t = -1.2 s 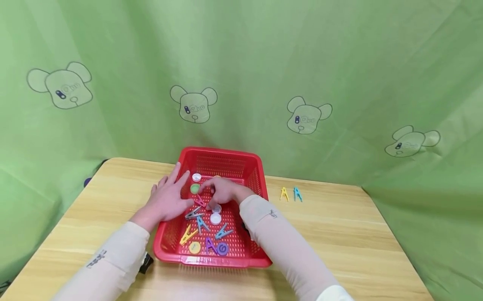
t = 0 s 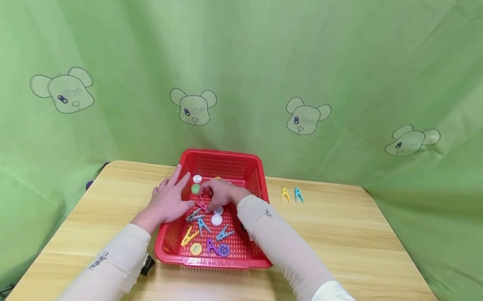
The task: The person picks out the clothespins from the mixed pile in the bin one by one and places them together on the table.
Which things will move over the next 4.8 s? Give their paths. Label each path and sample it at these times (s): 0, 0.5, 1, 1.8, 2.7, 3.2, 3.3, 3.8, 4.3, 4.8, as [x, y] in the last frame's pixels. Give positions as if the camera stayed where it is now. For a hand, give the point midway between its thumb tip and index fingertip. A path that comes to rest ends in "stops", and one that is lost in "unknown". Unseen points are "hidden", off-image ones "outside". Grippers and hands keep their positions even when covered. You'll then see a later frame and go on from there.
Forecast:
pink clothespin: [202, 204] [202, 199] [207, 190] [217, 174] [255, 172] [276, 175] [281, 178] [298, 188] [308, 199] [313, 205]
right hand: [214, 202] [216, 197] [221, 188] [232, 175] [269, 175] [291, 179] [295, 181] [312, 191] [323, 202] [327, 208]

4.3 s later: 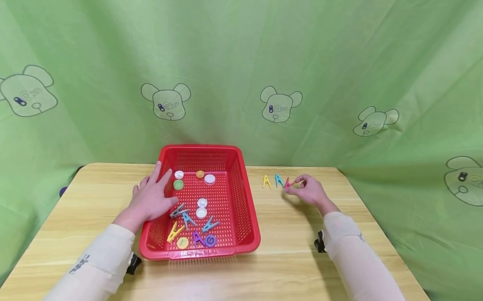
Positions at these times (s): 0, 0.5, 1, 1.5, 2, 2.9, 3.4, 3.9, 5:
right hand: [301, 186] [305, 191] [304, 192] [303, 189] [305, 190] [304, 183] [303, 185] [303, 186] [291, 166]

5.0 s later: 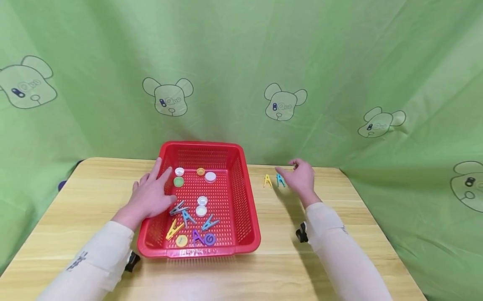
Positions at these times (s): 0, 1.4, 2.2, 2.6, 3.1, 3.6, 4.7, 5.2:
right hand: [293, 166] [241, 139] [211, 152] [201, 171] [198, 187] [197, 200] [200, 203] [190, 206]

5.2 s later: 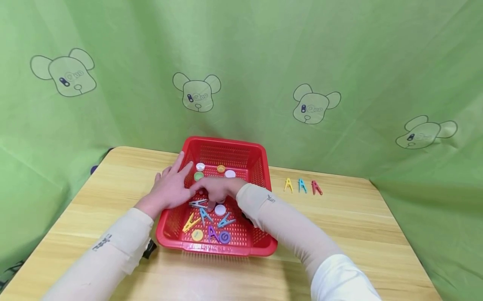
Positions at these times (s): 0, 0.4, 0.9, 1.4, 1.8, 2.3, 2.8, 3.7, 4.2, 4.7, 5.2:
gray clothespin: [198, 204] [198, 204] [198, 201] [199, 196] [201, 191] [207, 183] [212, 178] [237, 171] [252, 174] [264, 175] [274, 181]
right hand: [209, 203] [209, 206] [210, 202] [210, 197] [212, 192] [217, 184] [221, 180] [246, 174] [262, 176] [274, 178] [285, 183]

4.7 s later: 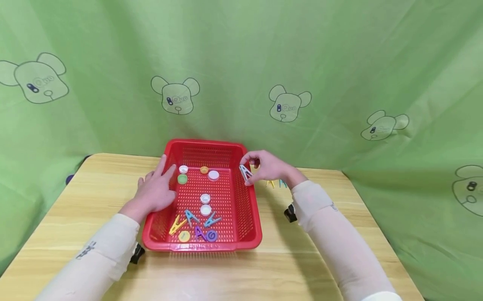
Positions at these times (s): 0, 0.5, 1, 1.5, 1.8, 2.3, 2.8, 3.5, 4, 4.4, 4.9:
gray clothespin: [245, 172] [255, 177] [263, 183] [267, 189] [269, 192] [270, 197] stops
right hand: [255, 175] [266, 179] [273, 185] [277, 191] [279, 194] [280, 198] [280, 199] [281, 193] [276, 185] [267, 180] [248, 182]

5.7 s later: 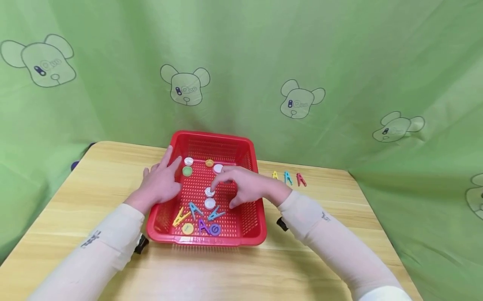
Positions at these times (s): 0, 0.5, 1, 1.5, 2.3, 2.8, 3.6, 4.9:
right hand: [231, 199] [234, 207] [236, 211] [239, 214] [226, 216] [226, 217] [225, 219] [221, 207]

